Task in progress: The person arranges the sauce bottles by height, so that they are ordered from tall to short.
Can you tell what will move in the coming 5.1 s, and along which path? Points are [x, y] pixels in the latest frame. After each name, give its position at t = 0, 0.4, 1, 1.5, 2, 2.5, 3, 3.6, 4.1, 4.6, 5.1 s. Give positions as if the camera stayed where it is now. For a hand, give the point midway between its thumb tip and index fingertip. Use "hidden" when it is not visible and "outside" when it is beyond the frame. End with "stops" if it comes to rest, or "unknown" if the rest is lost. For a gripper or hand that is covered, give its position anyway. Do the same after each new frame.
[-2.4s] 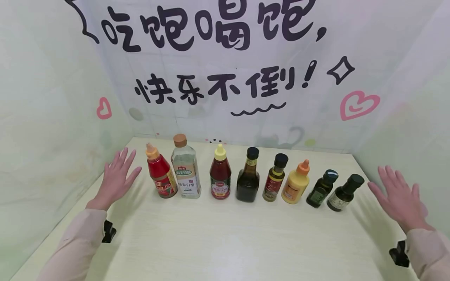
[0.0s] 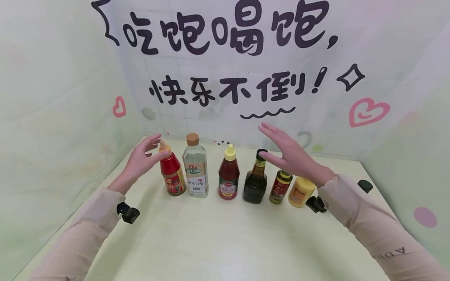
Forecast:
clear white vinegar bottle with brown cap: [195, 168] [195, 168] [195, 168] [195, 168] [196, 168] [195, 168] [195, 167] [195, 168] [196, 155] [194, 142] [186, 142]
left hand: [164, 142] [165, 142] [168, 143] [170, 146] [171, 149] stops
right hand: [261, 141] [237, 138] [208, 133] [190, 137] [189, 140] [188, 140] [188, 140] [188, 142] [190, 125] [187, 112] [180, 113]

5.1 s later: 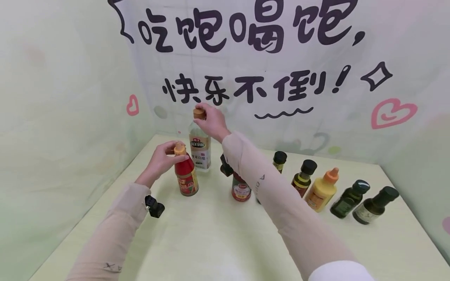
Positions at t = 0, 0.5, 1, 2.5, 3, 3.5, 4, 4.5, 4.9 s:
clear white vinegar bottle with brown cap: [200, 143] [201, 147] [195, 153] [207, 142] stops
dark square glass bottle with black cap: [278, 163] [278, 163] [278, 163] [278, 163] [278, 163] [278, 163] [278, 163] [278, 163] [272, 184]
right hand: [195, 112] [198, 116] [195, 121] [201, 110] [208, 114] [237, 124] [268, 132] [277, 151] [277, 157]

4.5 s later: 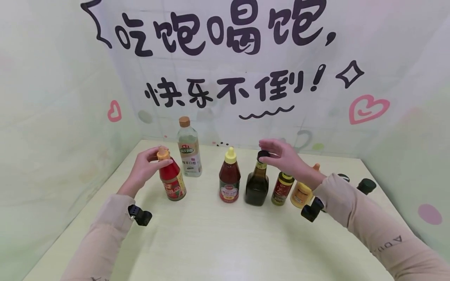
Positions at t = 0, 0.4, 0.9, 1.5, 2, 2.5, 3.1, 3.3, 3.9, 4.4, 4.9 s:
red squeeze bottle with orange cap: [171, 176] [171, 176] [171, 176] [172, 176] [174, 176] [182, 175] [198, 171] [201, 171] [210, 164] [214, 160] [213, 158]
left hand: [169, 154] [169, 154] [169, 153] [169, 154] [169, 152] [182, 152] [203, 151] [207, 150] [217, 144] [219, 139] [216, 137]

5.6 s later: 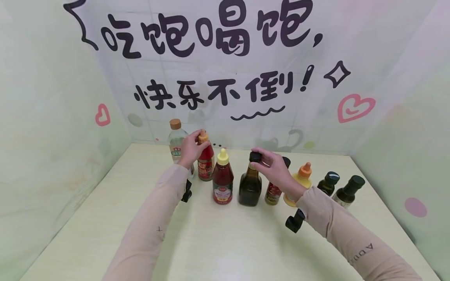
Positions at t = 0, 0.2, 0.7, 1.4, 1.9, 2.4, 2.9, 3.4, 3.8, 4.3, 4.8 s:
left hand: [207, 136] [207, 135] [209, 135] [208, 135] [208, 135] [204, 135] [202, 138] [216, 150] [226, 155] [229, 158] [229, 159]

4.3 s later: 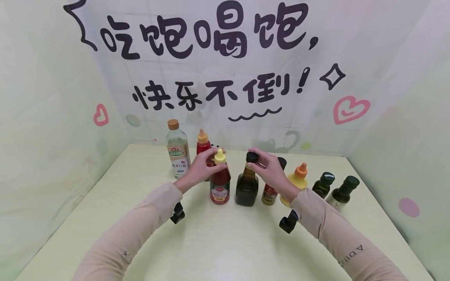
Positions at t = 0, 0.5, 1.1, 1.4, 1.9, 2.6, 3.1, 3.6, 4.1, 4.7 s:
dark red squeeze bottle with yellow cap: [220, 180] [220, 179] [220, 180] [220, 180] [219, 171] [228, 163] [231, 161] stops
left hand: [226, 158] [226, 159] [225, 158] [225, 158] [224, 149] [233, 142] [236, 138] stops

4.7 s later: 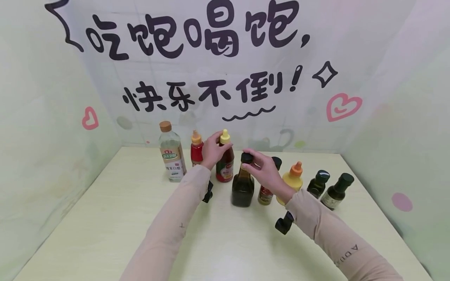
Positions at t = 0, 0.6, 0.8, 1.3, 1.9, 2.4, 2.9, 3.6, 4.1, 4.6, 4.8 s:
dark square glass bottle with black cap: [243, 183] [243, 183] [243, 184] [242, 182] [243, 164] [246, 159] stops
right hand: [244, 158] [244, 158] [244, 158] [243, 156] [243, 136] [246, 132] [247, 133] [249, 135] stops

